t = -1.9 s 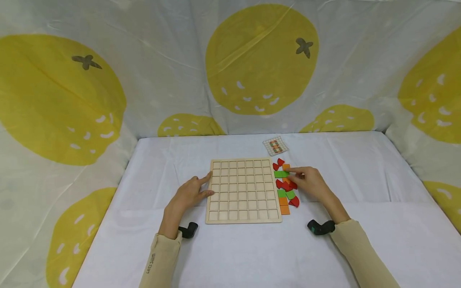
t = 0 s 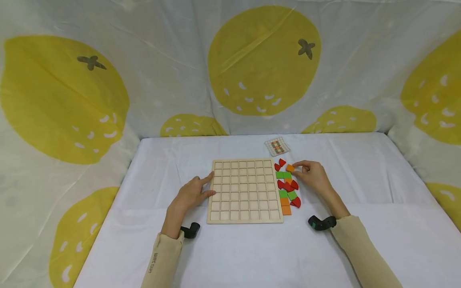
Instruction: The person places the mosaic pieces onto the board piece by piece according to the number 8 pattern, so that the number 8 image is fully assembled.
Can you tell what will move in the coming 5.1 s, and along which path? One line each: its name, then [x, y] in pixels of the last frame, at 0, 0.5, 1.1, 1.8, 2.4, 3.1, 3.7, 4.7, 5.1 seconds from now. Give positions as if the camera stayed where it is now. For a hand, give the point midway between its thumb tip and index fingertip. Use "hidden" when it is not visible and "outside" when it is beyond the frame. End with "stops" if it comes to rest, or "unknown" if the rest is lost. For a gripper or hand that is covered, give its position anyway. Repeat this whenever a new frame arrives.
orange square tile: [290, 168] [282, 170] [257, 172] [246, 171] stops
right hand: [286, 170] [277, 171] [252, 173] [240, 172] [237, 172] [253, 172] [276, 172] [275, 164] [275, 163]

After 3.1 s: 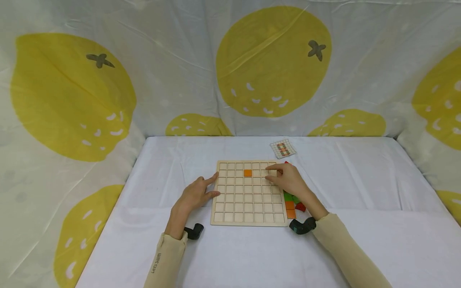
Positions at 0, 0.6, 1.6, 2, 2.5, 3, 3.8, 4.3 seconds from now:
right hand: [258, 174] [282, 175] [281, 166] [281, 165] [284, 168] [286, 173] [290, 170] [287, 173]

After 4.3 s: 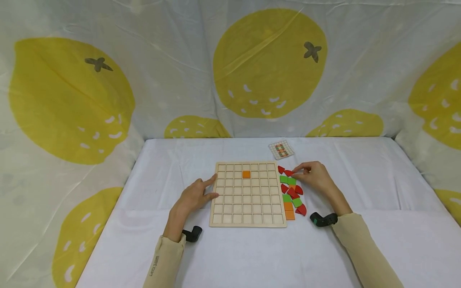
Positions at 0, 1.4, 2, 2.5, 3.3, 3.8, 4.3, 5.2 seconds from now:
red quarter-circle tile: [289, 173] [265, 174] [258, 175] stops
green square tile: [284, 179] [284, 179] [284, 179] [284, 179] [284, 179] [284, 179] [285, 179] [264, 181]
right hand: [286, 174] [257, 177] [252, 176] [249, 176] [269, 179] [276, 180] [279, 181] [260, 183]

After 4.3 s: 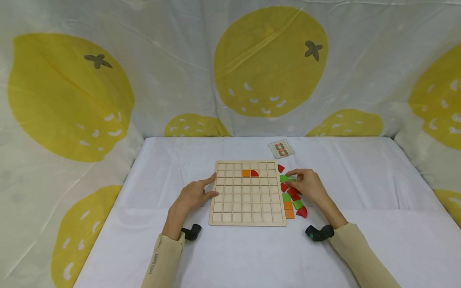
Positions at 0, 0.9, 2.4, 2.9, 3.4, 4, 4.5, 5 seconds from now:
green square tile: [285, 178] [264, 180] [255, 181] stops
right hand: [279, 180] [260, 182] [251, 181] [279, 182] [279, 186] stops

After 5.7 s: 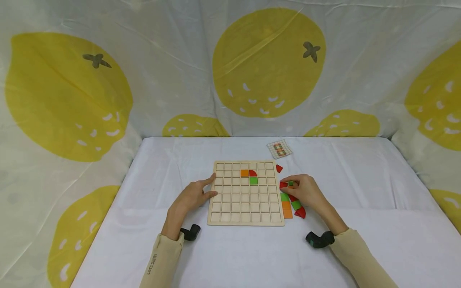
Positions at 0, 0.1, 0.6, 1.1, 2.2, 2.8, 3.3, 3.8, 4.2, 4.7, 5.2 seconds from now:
red quarter-circle tile: [283, 185] [283, 186] [284, 185] [262, 187] [253, 188] stops
right hand: [275, 188] [276, 187] [277, 187] [255, 190] [246, 189] [274, 184] [285, 187] [285, 192] [284, 190] [284, 191] [283, 185]

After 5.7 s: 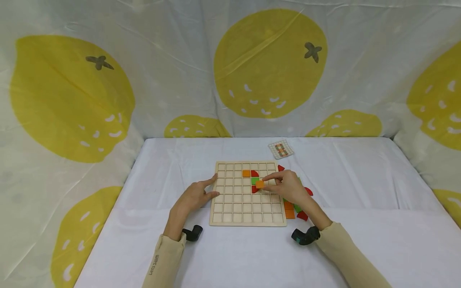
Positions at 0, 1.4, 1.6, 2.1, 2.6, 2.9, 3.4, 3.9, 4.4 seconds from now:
orange square tile: [260, 185] [246, 189] stops
right hand: [256, 186] [242, 190] [241, 190] [263, 179] [287, 182] [296, 186] [297, 195] [292, 194] [293, 194]

